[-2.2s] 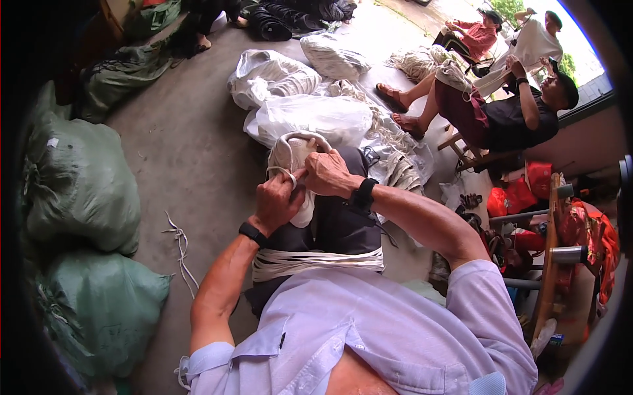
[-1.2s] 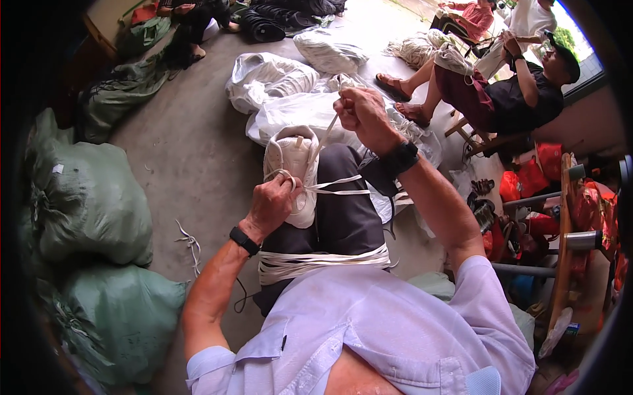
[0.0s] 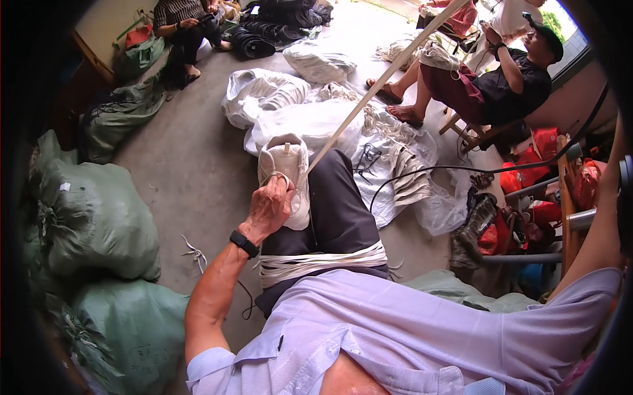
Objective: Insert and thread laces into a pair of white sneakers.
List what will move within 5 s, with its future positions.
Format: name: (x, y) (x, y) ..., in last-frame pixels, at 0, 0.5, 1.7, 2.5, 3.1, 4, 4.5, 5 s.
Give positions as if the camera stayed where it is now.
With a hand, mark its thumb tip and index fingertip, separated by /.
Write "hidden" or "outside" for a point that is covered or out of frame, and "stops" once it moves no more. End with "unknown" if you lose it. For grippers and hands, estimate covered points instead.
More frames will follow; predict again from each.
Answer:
white shoelace: (334, 140) (298, 181) (294, 184) (282, 191) (296, 188) (286, 187) stops
left hand: (296, 188)/(295, 184) (132, 188)/(144, 197) (255, 211)/(272, 237) (270, 203)/(275, 208) (271, 200)/(273, 203) (269, 190)/(275, 173) (273, 193)/(280, 179) (270, 196)/(271, 185)

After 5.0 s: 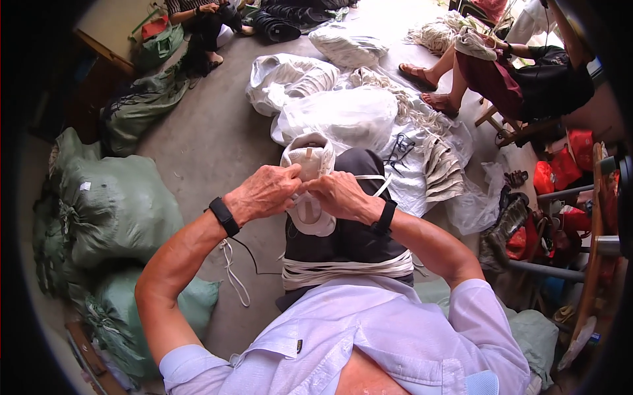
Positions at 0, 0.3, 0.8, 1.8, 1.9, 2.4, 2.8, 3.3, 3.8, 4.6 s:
white shoelace: (302, 192) (300, 191) (357, 176) (309, 193) (322, 186) (334, 184) (306, 197) (302, 198) (326, 188) (340, 172)
left hand: (290, 200)/(291, 188) (293, 197)/(290, 186) (300, 201)/(297, 191) (297, 198)/(294, 191) (298, 199)/(294, 192) (299, 202)/(298, 178) (287, 211)/(283, 209) (273, 199)/(277, 213) (295, 195)/(304, 202) (331, 197)/(330, 182)
right hand: (317, 194)/(301, 189) (309, 194)/(299, 191) (313, 195)/(311, 188) (328, 186)/(321, 178) (366, 151)/(363, 148) (419, 143)/(420, 138) (326, 197)/(319, 190) (328, 192)/(324, 187) (379, 162)/(375, 159) (401, 114)/(386, 112)

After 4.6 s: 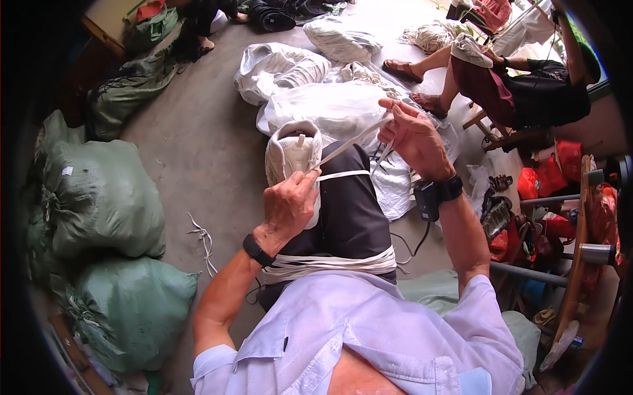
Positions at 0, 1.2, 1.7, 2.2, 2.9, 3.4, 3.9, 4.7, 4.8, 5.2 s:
white shoelace: (328, 164) (303, 181) (304, 185) (298, 185) stops
left hand: (316, 189)/(317, 173) (137, 187)/(142, 185) (80, 228)/(82, 222) (70, 246)/(72, 240) (95, 243)/(96, 234) (269, 183)/(275, 185) (270, 189)/(272, 190) (277, 184)/(275, 186) (278, 185)/(275, 187) (277, 181)/(275, 176)
right hand: (396, 109)/(380, 106) (532, 147)/(528, 138) (538, 148)/(536, 146) (372, 154)/(370, 157) (314, 182)/(317, 180) (313, 184)/(318, 183) (315, 184)/(319, 184) (315, 184)/(319, 184) (315, 186)/(319, 185) (320, 185)/(319, 175)

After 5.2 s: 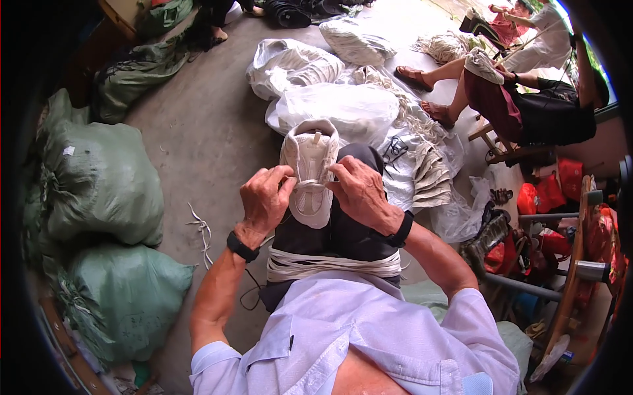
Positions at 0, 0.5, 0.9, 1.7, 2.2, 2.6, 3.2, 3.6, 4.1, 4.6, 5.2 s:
white shoelace: (310, 184) (311, 186) (311, 189) (302, 187) (328, 180) (325, 181) (320, 181) (322, 182) (326, 182) (321, 185) (309, 184)
left hand: (290, 179)/(288, 174) (298, 181)/(292, 178) (310, 172)/(306, 172) (302, 133)/(305, 137) (307, 138)/(309, 141) (310, 154)/(294, 129) (284, 193)/(284, 199) (275, 183)/(284, 189) (281, 173)/(293, 187) (288, 171)/(292, 180) (307, 162)/(306, 155)
right hand: (332, 186)/(332, 176) (328, 187)/(329, 180) (327, 184)/(330, 184) (317, 179)/(311, 172) (493, 135)/(495, 137) (512, 150)/(514, 153) (497, 156)/(497, 162) (498, 160)/(498, 165) (519, 169)/(520, 172) (503, 169)/(503, 171) (323, 192)/(322, 188)

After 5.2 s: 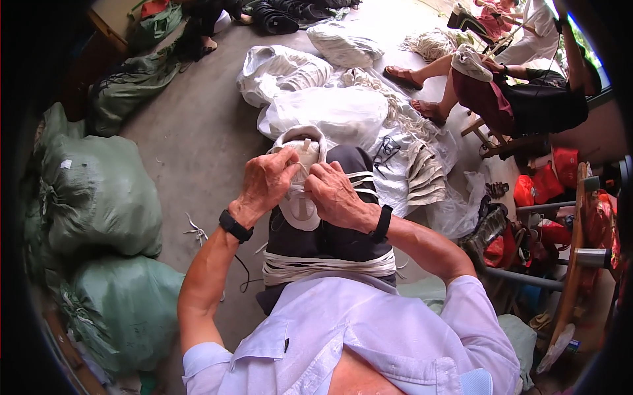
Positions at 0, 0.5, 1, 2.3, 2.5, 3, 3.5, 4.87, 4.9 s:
white shoelace: (299, 187) (299, 180) (298, 183) (302, 184) (299, 184) (306, 183) (354, 174) stops
left hand: (296, 165)/(294, 159) (263, 159)/(257, 160) (104, 177)/(104, 179) (270, 183)/(265, 154) (299, 189)/(294, 155) (292, 186)/(293, 175) (288, 182)/(284, 175) stops
right hand: (313, 194)/(312, 190) (325, 185)/(324, 176) (336, 185)/(340, 185) (322, 187)/(327, 181) (314, 189)/(320, 182) (324, 182)/(328, 181) (298, 189)/(297, 177) (303, 195)/(307, 189) (307, 194)/(309, 188)

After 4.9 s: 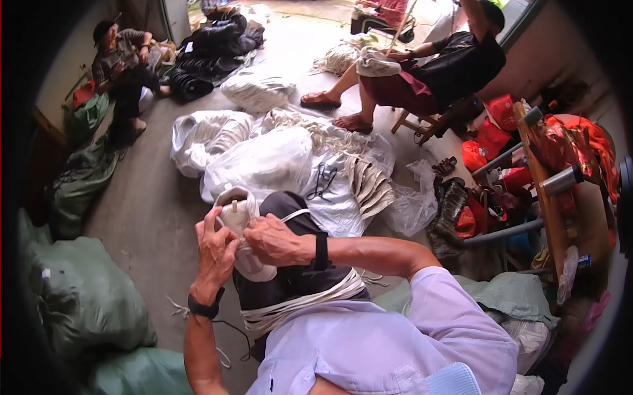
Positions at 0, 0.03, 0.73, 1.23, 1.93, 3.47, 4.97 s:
white shoelace: (294, 214) (294, 214) (246, 247) (248, 248) (248, 239) (272, 231) (243, 237)
left hand: (237, 243)/(233, 241) (237, 241)/(234, 239) (240, 239)/(236, 240) (239, 239)/(238, 239) (225, 245)/(223, 247) (220, 242)/(228, 243) (121, 359)/(119, 352)
right hand: (256, 249)/(257, 243) (259, 247)/(258, 242) (253, 249)/(257, 245) (257, 246)/(261, 243) (269, 231)/(269, 221) (445, 156)/(450, 160) (275, 209)/(276, 205)

